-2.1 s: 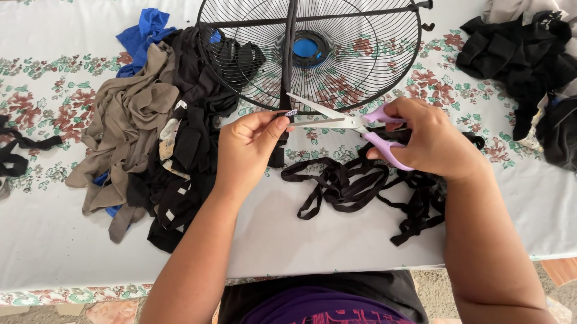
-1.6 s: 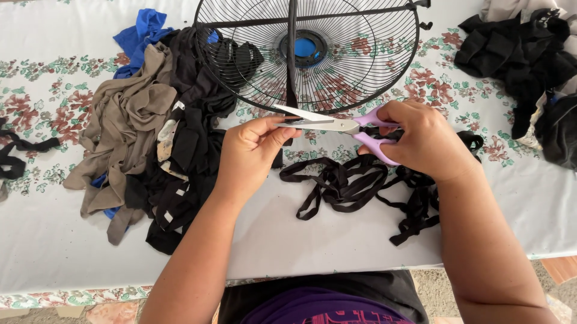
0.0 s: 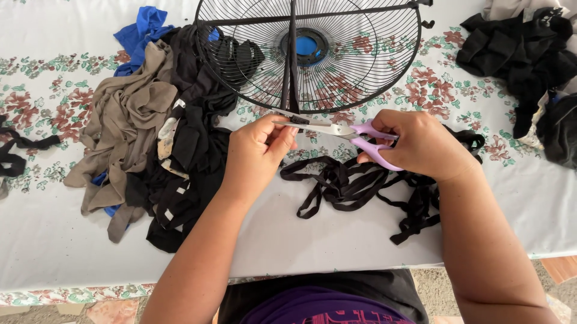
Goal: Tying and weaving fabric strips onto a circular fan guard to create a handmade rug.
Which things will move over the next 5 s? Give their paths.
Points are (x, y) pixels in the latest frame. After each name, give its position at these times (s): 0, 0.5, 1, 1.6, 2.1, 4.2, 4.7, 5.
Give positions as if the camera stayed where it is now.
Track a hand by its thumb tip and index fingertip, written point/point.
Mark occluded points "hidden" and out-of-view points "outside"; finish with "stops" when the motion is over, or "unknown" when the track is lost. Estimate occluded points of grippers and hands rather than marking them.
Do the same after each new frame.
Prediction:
lilac-handled scissors: (346, 131) (350, 135) (349, 146) (346, 142) stops
black fabric strip: (291, 63) (295, 64) (297, 65) (302, 61) (312, 62) (276, 11) (279, 30) (272, 27)
left hand: (295, 130)/(294, 128) (300, 135)/(298, 136) (305, 149)/(298, 150) (313, 157)/(310, 153) (338, 170)/(336, 165) (289, 56)/(305, 70) (283, 60)/(301, 64) (283, 56)/(298, 59)
right hand: (360, 149)/(375, 135) (376, 153)/(388, 143) (376, 150)/(373, 133) (350, 136)/(341, 130) (313, 86)/(305, 96) unknown

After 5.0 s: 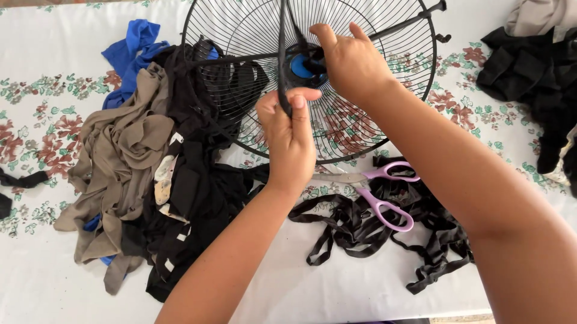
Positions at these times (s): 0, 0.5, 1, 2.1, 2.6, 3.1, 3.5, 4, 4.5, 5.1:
round black wire fan guard: (305, 66) (305, 66) (305, 66) (305, 66) (305, 66) (305, 66) (314, 71) stops
black fabric strip: (284, 54) (314, 64) (321, 83) (336, 89) (328, 88) (329, 92) (331, 90) (326, 90) (322, 90) (327, 85)
left hand: (301, 100)/(317, 97) (323, 96)/(336, 117) (342, 161)/(329, 154) (349, 217)/(343, 213) (319, 151)/(317, 144) (331, 168)/(346, 144) (333, 169)/(351, 143) (328, 172)/(345, 145) (333, 173)/(343, 156) (338, 171)/(350, 160)
right hand: (333, 61)/(320, 36) (352, 136)/(345, 127) (336, 215)/(324, 215) (350, 166)/(329, 171) (342, 175)/(326, 170) (338, 176)/(327, 183) (337, 171)/(328, 180) (328, 179)/(324, 189) (330, 179)/(327, 188) (368, 142)/(366, 140)

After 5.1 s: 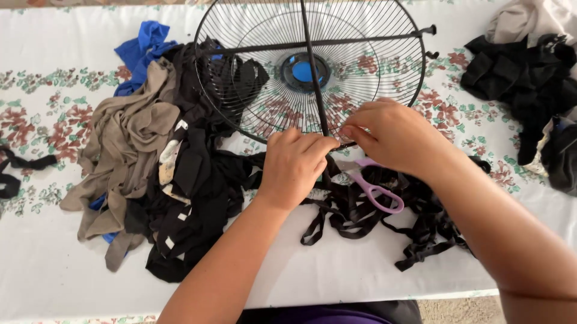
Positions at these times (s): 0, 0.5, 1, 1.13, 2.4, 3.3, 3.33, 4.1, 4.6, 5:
black fabric strip: (315, 76) (312, 76) (313, 76) (312, 77) (320, 65) (319, 78) (319, 78) (319, 75) (320, 79) (322, 80)
left hand: (325, 156)/(336, 144) (320, 153)/(329, 148) (316, 156)/(323, 133) (314, 155)/(319, 131) (316, 141)/(315, 133) (317, 147)/(311, 144) (318, 147)/(312, 144) (326, 153)/(321, 146) (328, 146)/(325, 143) (330, 139)/(331, 124)
right hand: (352, 129)/(351, 128) (334, 146)/(324, 148) (335, 148)/(336, 146) (332, 147)/(324, 137) (308, 122)/(297, 95) (327, 152)/(330, 143) (327, 152)/(330, 144) (337, 147)/(339, 141) (342, 150)/(347, 142) (333, 167)/(345, 170)

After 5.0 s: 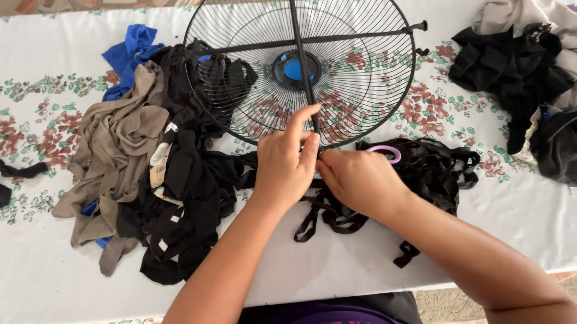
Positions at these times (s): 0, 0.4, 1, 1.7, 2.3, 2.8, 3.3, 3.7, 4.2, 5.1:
black fabric strip: (305, 79) (305, 81) (298, 82) (296, 87) stops
long black fabric strip: (325, 209) (325, 209) (325, 209) (356, 161) (312, 101) (347, 177) (338, 136) (316, 113) (345, 158) (342, 171)
left hand: (317, 137)/(317, 122) (314, 125)/(319, 121) (293, 108)/(292, 101) (334, 183)/(340, 187) (175, 108)/(199, 118) (344, 185)/(353, 186) (272, 140)/(280, 150) (220, 110)/(234, 128) (335, 176)/(324, 149) (344, 191)/(336, 160)
right hand: (321, 165)/(333, 168) (316, 185)/(332, 187) (314, 187)/(328, 180) (397, 134)/(389, 116) (440, 104)/(436, 89) (360, 159)/(343, 148) (436, 93)/(434, 126) (437, 90)/(428, 114) (374, 148)/(354, 157) (359, 157)/(352, 149)

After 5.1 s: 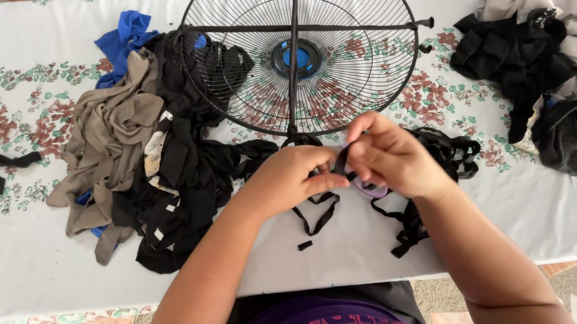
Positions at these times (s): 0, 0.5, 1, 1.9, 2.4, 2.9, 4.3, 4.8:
round black wire fan guard: (296, 59) (296, 59) (296, 59) (296, 59) (296, 59) (296, 59) (286, 67) (286, 64)
long black fabric strip: (342, 162) (275, 126) (322, 136) (309, 139) (327, 159) (258, 164) (328, 173) (315, 177)
left hand: (344, 182)/(335, 151) (118, 98)/(142, 110) (324, 150)/(290, 128) (263, 116)/(278, 125) (336, 171)/(316, 127) (178, 108)/(217, 121) (338, 203)/(335, 211) (308, 164)/(314, 165)
right hand: (359, 147)/(352, 140) (410, 128)/(406, 124) (369, 127)/(357, 143) (349, 153)/(338, 140) (339, 160)/(343, 153) (342, 138)/(349, 134) (350, 146)/(339, 135) (359, 143)/(348, 134)

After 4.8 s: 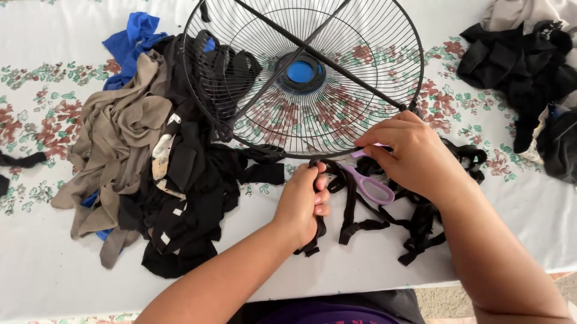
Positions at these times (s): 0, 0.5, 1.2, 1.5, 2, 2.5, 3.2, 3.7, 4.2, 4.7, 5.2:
long black fabric strip: (325, 184) (321, 179) (327, 178) (325, 178) (325, 177) (325, 177) (322, 176) (324, 175) (318, 170) (323, 162) (328, 176)
left hand: (318, 171)/(323, 172) (306, 168)/(314, 170) (318, 168)/(326, 177) (318, 168)/(326, 176) (316, 164)/(325, 169) (317, 161)/(325, 168) (313, 164)/(322, 170) (320, 165)/(327, 168) (316, 169)/(330, 170) (311, 170)/(319, 174) (322, 175)/(326, 183)
right hand: (371, 152)/(361, 143) (338, 133)/(325, 124) (388, 83)/(379, 73) (362, 104)/(352, 94) (340, 132)/(322, 126) (398, 69)/(386, 58) (349, 158)/(335, 148) (327, 146)/(322, 144) (326, 130)/(325, 130) (346, 143)/(345, 139) (346, 205)/(343, 199)

